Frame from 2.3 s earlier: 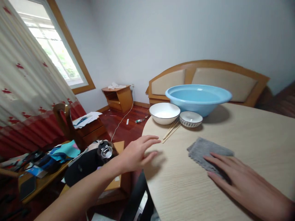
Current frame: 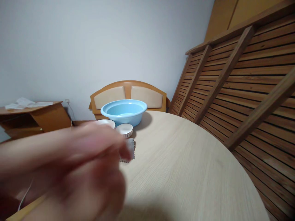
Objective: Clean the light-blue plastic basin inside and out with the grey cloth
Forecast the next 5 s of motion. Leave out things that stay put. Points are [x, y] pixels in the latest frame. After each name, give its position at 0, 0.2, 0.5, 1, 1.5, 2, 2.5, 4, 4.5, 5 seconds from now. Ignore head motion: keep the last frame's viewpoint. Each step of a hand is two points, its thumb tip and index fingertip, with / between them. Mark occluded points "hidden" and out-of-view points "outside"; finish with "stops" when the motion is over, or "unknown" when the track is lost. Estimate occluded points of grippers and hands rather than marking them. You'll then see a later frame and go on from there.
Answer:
grey cloth: [130, 149] [130, 149] [130, 149] [130, 149] [130, 149] [117, 146] [143, 143] [166, 151] [166, 154] [166, 149]
small white bowl with black stripes: [124, 131] [124, 131] [124, 131] [124, 131] [124, 131] [124, 131] [124, 131] [147, 138] [144, 137] [142, 134]

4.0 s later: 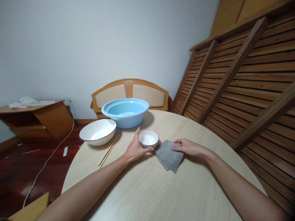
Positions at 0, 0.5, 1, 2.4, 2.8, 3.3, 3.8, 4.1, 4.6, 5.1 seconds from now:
light-blue plastic basin: [125, 112] [125, 112] [125, 112] [125, 112] [125, 112] [126, 110] [147, 114] [153, 115] stops
grey cloth: [169, 155] [170, 159] [169, 153] [166, 146] [165, 146] [165, 146] [177, 138] [195, 124] [178, 132] [175, 135]
small white bowl with black stripes: [148, 139] [146, 138] [144, 136] [135, 133] [129, 131] [125, 132] stops
left hand: [153, 149]/[139, 128] [152, 147]/[136, 127] [150, 143]/[133, 127] [139, 139]/[132, 125] [133, 140]/[139, 134] [132, 117]/[135, 115] [150, 124]/[153, 120] [157, 132]/[158, 128] [156, 148]/[157, 142] [153, 149]/[155, 144]
right hand: [169, 148]/[171, 149] [163, 148]/[160, 146] [167, 141]/[166, 141] [166, 138]/[167, 138] [166, 139]/[166, 138] [166, 138]/[168, 139] [179, 130]/[180, 132] [195, 118]/[199, 118] [173, 142]/[168, 137] [172, 143]/[163, 142]

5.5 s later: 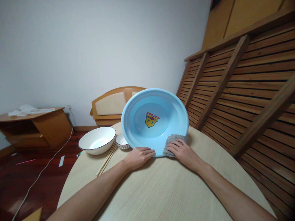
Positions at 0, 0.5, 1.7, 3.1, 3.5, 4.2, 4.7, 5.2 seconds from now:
light-blue plastic basin: [155, 122] [162, 122] [158, 121] [155, 120] [156, 119] stops
grey cloth: [175, 144] [166, 134] [164, 144] [166, 138] [163, 138] [156, 141] [159, 139] [158, 138]
left hand: [152, 158]/[156, 154] [155, 155]/[161, 153] [148, 149]/[148, 146] [152, 150]/[151, 145] [154, 150]/[153, 144] [155, 151]/[153, 146] stops
right hand: [172, 151]/[166, 151] [170, 138]/[163, 132] [160, 155]/[154, 145] [161, 148]/[157, 142] [155, 142]/[152, 140] [156, 139]/[150, 142] [154, 139]/[155, 144] [154, 138]/[151, 141]

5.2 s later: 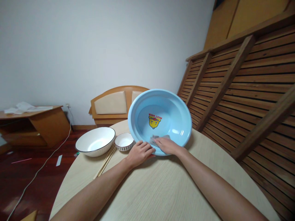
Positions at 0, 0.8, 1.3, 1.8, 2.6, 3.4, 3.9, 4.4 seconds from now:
light-blue plastic basin: [159, 122] [165, 122] stops
grey cloth: [159, 140] [167, 138] [166, 139] [169, 138] [162, 142] [165, 140] [163, 140] [161, 144]
right hand: [155, 139]/[152, 142] [162, 142]/[161, 137] [162, 143]/[161, 138] [166, 144]/[164, 138] [160, 146]/[155, 141] [160, 145]/[156, 140] [158, 144]/[156, 139] [156, 146]/[152, 140]

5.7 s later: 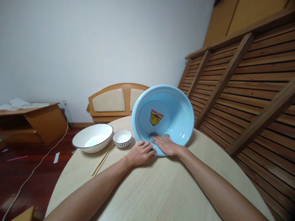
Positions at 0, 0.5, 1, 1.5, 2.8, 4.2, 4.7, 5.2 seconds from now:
grey cloth: [159, 139] [163, 143] [167, 135] [161, 138] [167, 142] [170, 135] [162, 140] [163, 139]
right hand: [155, 142]/[153, 137] [158, 150]/[155, 142] [160, 140]/[160, 135] [156, 142]/[152, 137] [164, 148]/[160, 140] [158, 137]/[158, 134] [155, 142]/[151, 138] [156, 142]/[151, 137]

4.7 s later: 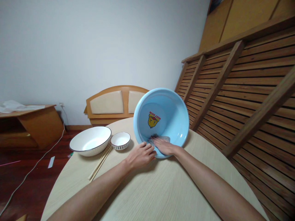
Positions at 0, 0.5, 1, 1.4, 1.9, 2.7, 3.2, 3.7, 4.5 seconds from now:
grey cloth: [160, 142] [161, 141] [165, 147] [162, 146] [158, 141] [161, 140] [161, 140] [158, 141] [158, 142]
left hand: [156, 157]/[153, 154] [155, 157]/[153, 154] [154, 157]/[151, 154] [153, 156]/[150, 153] [154, 154]/[150, 152] [154, 155]/[147, 150] [154, 157]/[149, 151] [155, 156]/[149, 152] [156, 157]/[149, 153]
right hand: [153, 144]/[149, 140] [154, 145]/[149, 139] [160, 151]/[155, 144] [155, 149]/[150, 142] [151, 141]/[147, 138] [154, 142]/[152, 137] [155, 142]/[156, 135] [155, 143]/[150, 139] [156, 143]/[151, 139]

